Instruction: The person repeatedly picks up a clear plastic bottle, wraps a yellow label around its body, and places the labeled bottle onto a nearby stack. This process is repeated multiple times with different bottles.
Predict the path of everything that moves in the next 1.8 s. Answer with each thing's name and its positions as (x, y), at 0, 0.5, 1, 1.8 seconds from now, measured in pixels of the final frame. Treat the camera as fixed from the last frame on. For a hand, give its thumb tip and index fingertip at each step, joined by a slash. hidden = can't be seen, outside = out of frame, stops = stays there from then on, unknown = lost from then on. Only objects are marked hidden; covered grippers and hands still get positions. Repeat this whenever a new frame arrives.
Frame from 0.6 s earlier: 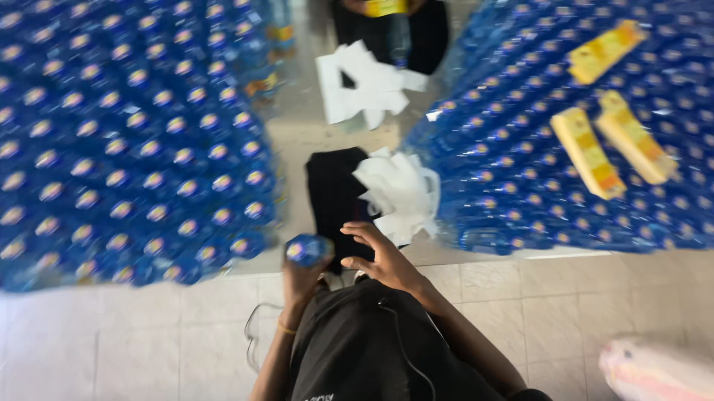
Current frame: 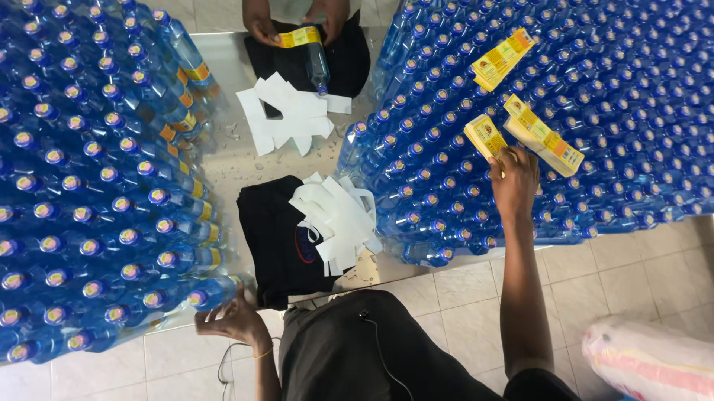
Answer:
clear blue-capped bottle without label: (353, 148) (353, 148) (313, 154) (291, 250)
yellow label with white backing: (490, 141) (497, 149) (501, 236) (308, 259)
left hand: (239, 290)/(202, 316) (311, 237)/(293, 234) (334, 166)/(286, 145) (276, 247)/(291, 240)
right hand: (494, 168)/(503, 157) (510, 163)/(509, 160) (505, 257)/(509, 254) (324, 268)/(324, 254)

